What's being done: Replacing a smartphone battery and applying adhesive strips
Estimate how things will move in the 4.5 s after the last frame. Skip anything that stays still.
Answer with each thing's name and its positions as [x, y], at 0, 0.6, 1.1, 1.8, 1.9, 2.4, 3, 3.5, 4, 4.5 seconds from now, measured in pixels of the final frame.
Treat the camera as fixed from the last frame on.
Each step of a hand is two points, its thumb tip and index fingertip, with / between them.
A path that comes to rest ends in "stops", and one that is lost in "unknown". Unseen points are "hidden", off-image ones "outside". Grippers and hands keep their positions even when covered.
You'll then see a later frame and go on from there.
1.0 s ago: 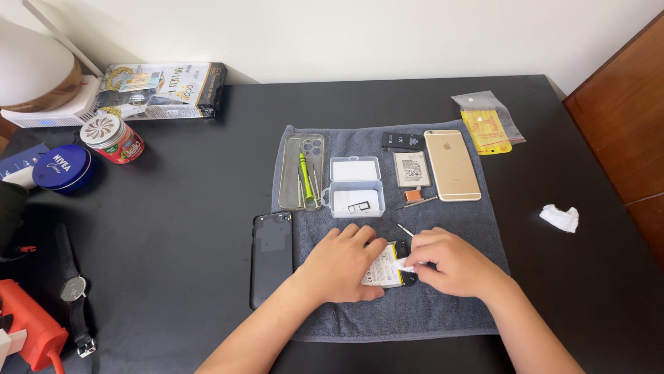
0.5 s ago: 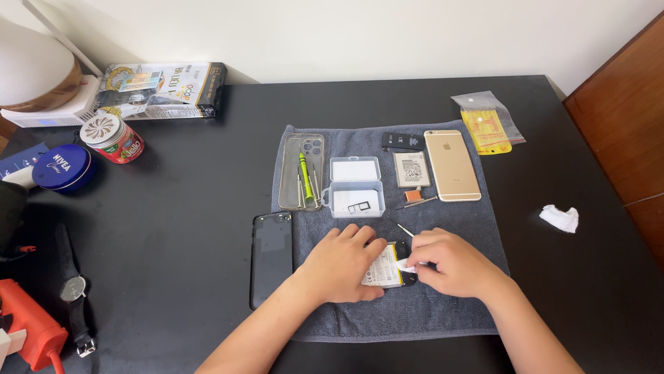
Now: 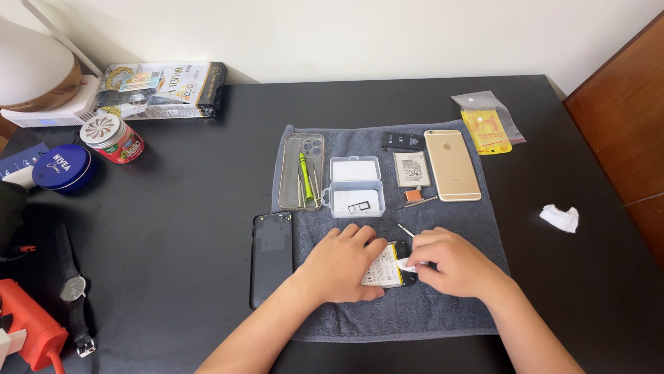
opened black smartphone with exposed battery: [376, 265] [376, 265] [376, 265] [375, 265] [375, 265] [376, 265] [376, 265] [376, 266] [375, 266] [383, 288]
small white cleaning wipe: [406, 265] [405, 264] [406, 265] [408, 257] [407, 263] [406, 267] [406, 262] [405, 258] [417, 236] [439, 219]
left hand: [381, 293]/[382, 246] [381, 294]/[382, 247] [381, 292]/[382, 247] [381, 293]/[382, 246] [381, 293]/[382, 246] [381, 294]/[383, 247] [381, 293]/[382, 246] [380, 293]/[382, 247] [373, 294]/[383, 247] [360, 296]/[396, 271]
right hand: [416, 262]/[420, 273] [414, 262]/[420, 273] [415, 263]/[419, 273] [417, 259]/[422, 270] [417, 262]/[422, 273] [416, 267]/[419, 277] [416, 264]/[420, 274] [415, 264]/[420, 273] [426, 244]/[420, 245] [454, 229]/[446, 212]

